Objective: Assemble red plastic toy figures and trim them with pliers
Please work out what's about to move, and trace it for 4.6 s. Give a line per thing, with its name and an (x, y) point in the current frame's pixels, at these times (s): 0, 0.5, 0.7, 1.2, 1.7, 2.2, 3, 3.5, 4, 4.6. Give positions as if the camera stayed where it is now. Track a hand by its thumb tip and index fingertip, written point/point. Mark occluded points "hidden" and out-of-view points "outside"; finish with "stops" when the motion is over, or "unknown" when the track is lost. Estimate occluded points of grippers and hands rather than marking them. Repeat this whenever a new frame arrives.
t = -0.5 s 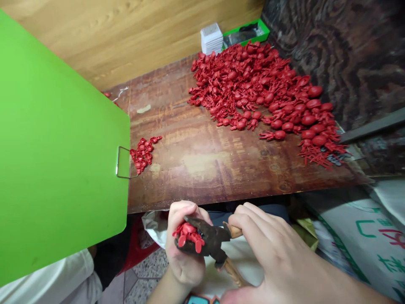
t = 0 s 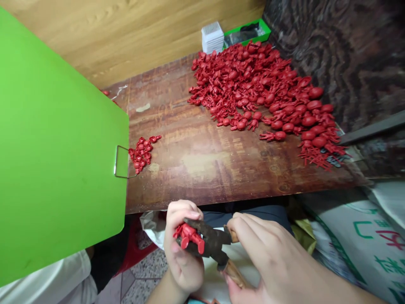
pliers with tan handles: (218, 246) (220, 237) (226, 223) (237, 225) (228, 237) (245, 237) (235, 254) (246, 206) (261, 175) (246, 146)
red plastic toy figure: (204, 239) (218, 238) (223, 238) (227, 248) (177, 216) (149, 251) (165, 238) hidden hidden hidden
right hand: (236, 265)/(232, 252) (218, 257)/(222, 230) (223, 238)/(218, 206) (228, 244)/(228, 222) (214, 270)/(228, 229) (235, 274)/(229, 229) (229, 265)/(225, 244) (240, 219)/(241, 206) (262, 187)/(264, 177) (245, 150)/(249, 145)

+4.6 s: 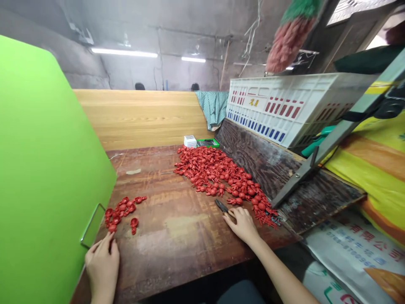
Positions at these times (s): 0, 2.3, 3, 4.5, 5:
pliers with tan handles: (226, 211) (238, 206) stops
red toy back half shell: hidden hidden (124, 236) (189, 170) (188, 168)
red toy half with legs: hidden hidden (196, 179) (195, 162) (196, 162)
right hand: (226, 214)/(228, 210) (200, 191)/(199, 186) (191, 186)/(191, 182) (195, 167)/(190, 156) (196, 159)/(194, 157)

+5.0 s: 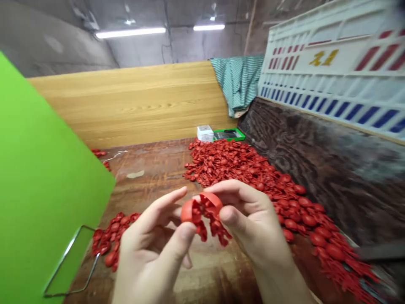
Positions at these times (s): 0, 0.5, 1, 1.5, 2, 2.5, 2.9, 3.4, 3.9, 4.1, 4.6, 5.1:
red toy back half shell: (192, 217) (192, 201) (186, 204) (188, 215) (175, 210) (199, 201) (221, 213) (224, 210) (221, 210) (206, 202) (208, 209) (237, 221)
red toy half with legs: (213, 215) (206, 203) (199, 201) (202, 213) (188, 206) (204, 213) (228, 223) (230, 216) (229, 214) (213, 205) (217, 213) (245, 220)
left hand: (191, 214)/(191, 197) (202, 204)/(197, 195) (201, 214)/(189, 191) (197, 227)/(199, 203) (192, 215)/(184, 195) (205, 227)/(192, 194) (211, 226)/(215, 217) (218, 223)/(221, 223) (216, 226)/(215, 221) (202, 218)/(204, 206) (200, 220)/(205, 208) (224, 226)/(225, 216)
right hand: (213, 209)/(206, 191) (198, 206)/(206, 191) (199, 218)/(203, 195) (205, 236)/(207, 209) (185, 241)/(179, 196) (206, 242)/(194, 192) (254, 207)/(211, 209) (243, 189)/(218, 213) (286, 181)/(210, 204) (235, 216)/(200, 189) (229, 239)/(198, 200) (332, 190)/(243, 225)

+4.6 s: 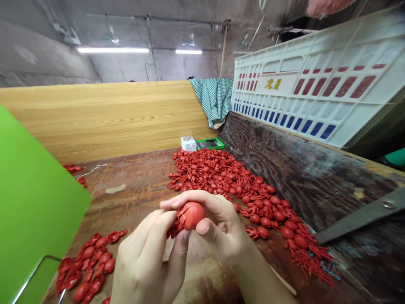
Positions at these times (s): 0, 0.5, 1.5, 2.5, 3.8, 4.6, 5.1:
pliers with tan handles: (280, 278) (280, 278) (280, 278) (280, 278) (255, 263) hidden outside
red toy back half shell: (184, 215) (210, 223) (172, 223) (173, 231) outside hidden hidden
red toy half with legs: (192, 217) (217, 221) (178, 223) (176, 228) outside hidden hidden
left hand: (179, 227)/(183, 215) (202, 231)/(203, 221) (170, 212)/(171, 213) (197, 238)/(186, 205) outside unknown
right hand: (196, 235)/(172, 206) (271, 187)/(214, 226) (169, 238)/(172, 214) (174, 215)/(160, 243) (266, 263)/(264, 266) unknown

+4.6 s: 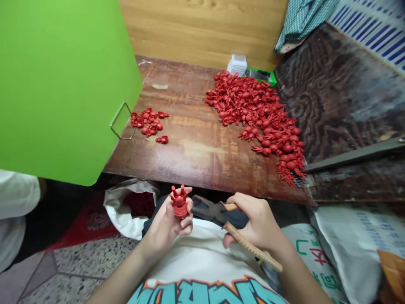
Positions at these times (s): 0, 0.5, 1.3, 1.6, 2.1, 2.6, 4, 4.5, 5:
pliers with tan handles: (227, 220) (216, 218) (207, 236) (208, 235) (214, 201) (230, 166) (258, 130) hidden hidden
red toy back half shell: (179, 204) (193, 197) (192, 198) (192, 198) (124, 204) hidden hidden hidden hidden
red toy half with legs: (180, 203) (194, 196) (193, 196) (193, 196) (125, 202) hidden hidden hidden hidden
red toy back half shell: (163, 139) (163, 139) (163, 139) (163, 139) (163, 139) (163, 139) (158, 119) (182, 99) (218, 71)
red toy half with legs: hidden hidden hidden hidden hidden hidden (208, 95) (262, 31) (253, 43)
left hand: (170, 200)/(190, 191) (194, 201)/(201, 189) unknown
right hand: (218, 242)/(226, 211) (210, 225)/(220, 209) (220, 220)/(220, 216) (215, 218)/(215, 231) (218, 202)/(211, 200) (229, 173)/(234, 170) (216, 77)/(205, 88) (277, 20)/(258, 15) (258, 30)/(244, 31)

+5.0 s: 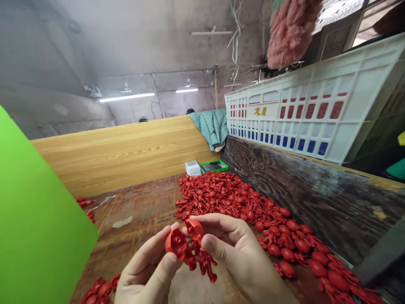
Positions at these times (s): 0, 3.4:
red toy back half shell: (179, 247) (201, 251)
red toy half with legs: (200, 245) (207, 250)
left hand: (171, 249)/(165, 228) (206, 275)/(205, 239)
right hand: (198, 242)/(186, 221) (210, 294)/(204, 235)

